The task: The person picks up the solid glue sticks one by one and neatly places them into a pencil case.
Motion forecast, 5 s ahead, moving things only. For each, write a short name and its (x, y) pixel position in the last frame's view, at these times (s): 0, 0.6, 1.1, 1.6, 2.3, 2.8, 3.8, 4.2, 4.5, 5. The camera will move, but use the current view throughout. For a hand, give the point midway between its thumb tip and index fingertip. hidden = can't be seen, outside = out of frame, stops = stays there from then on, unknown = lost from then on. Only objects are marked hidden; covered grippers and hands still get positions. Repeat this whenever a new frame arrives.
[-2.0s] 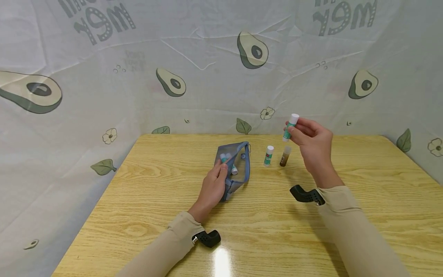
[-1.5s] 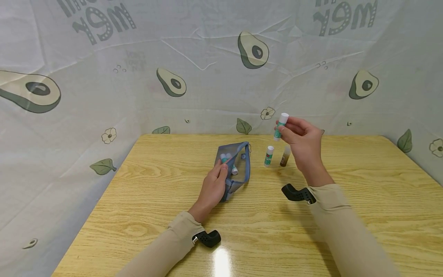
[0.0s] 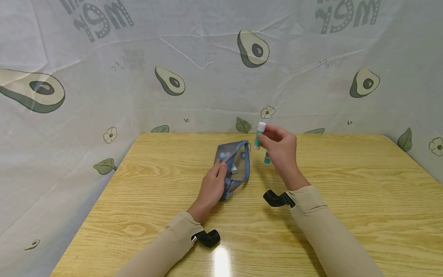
green and white glue stick: (260, 135) (252, 142) (250, 145) (248, 148) (243, 151) (242, 157) (236, 167) stops
right hand: (264, 131) (258, 137) (257, 141) (254, 143) (250, 147) (250, 151) (252, 152) (256, 145) (259, 140) (263, 133)

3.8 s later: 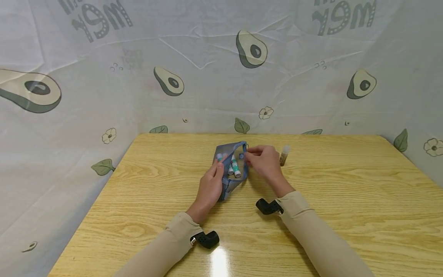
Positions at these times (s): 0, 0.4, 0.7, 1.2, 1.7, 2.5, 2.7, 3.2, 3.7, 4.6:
right hand: (250, 152) (255, 145) (257, 140) (261, 133) (264, 129) (270, 126) (273, 126) (283, 126) (291, 126) (298, 129)

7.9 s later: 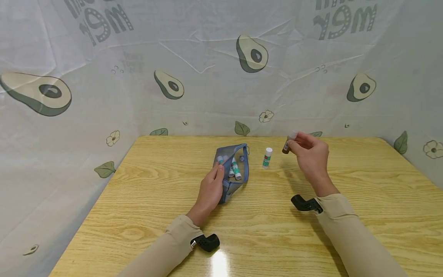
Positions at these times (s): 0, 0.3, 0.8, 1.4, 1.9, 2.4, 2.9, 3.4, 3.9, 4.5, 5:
brown glue stick with translucent cap: (289, 143) (290, 141) (292, 139) (291, 139) (290, 139) (289, 140) (287, 140) (285, 140) (279, 140) (266, 143) (258, 148)
right hand: (296, 136) (297, 133) (299, 131) (298, 132) (298, 133) (296, 133) (295, 134) (292, 134) (285, 134) (273, 138) (264, 145)

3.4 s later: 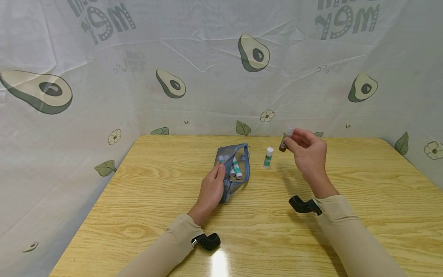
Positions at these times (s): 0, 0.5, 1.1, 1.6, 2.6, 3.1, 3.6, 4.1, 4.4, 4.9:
brown glue stick with translucent cap: (286, 140) (280, 140) (267, 143) (259, 148) (247, 161) (245, 163) (244, 168) (240, 172) stops
right hand: (293, 134) (287, 134) (274, 138) (265, 145) (253, 160) (252, 161) (251, 164) (252, 161) (254, 156) (262, 144)

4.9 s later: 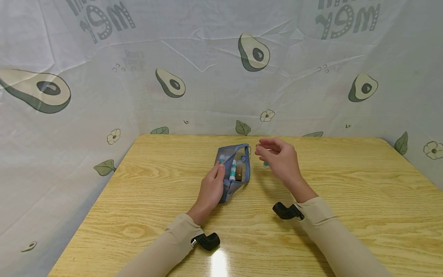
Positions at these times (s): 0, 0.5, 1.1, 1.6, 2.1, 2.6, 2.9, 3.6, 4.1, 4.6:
right hand: (262, 144) (270, 136) (278, 131) (281, 131) (278, 135) (274, 144) (272, 147) (272, 153) stops

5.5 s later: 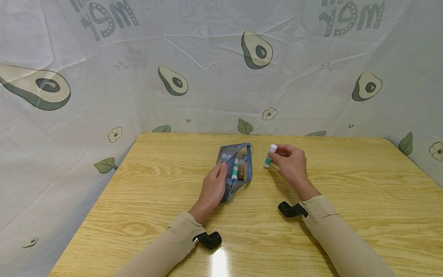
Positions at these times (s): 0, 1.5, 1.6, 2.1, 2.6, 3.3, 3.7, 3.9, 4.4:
green and white glue stick: (270, 156) (258, 154) (259, 153) (253, 151) (247, 153) (246, 156) (245, 156) (244, 154) hidden
right hand: (276, 150) (266, 150) (267, 149) (264, 147) (259, 150) (257, 152) stops

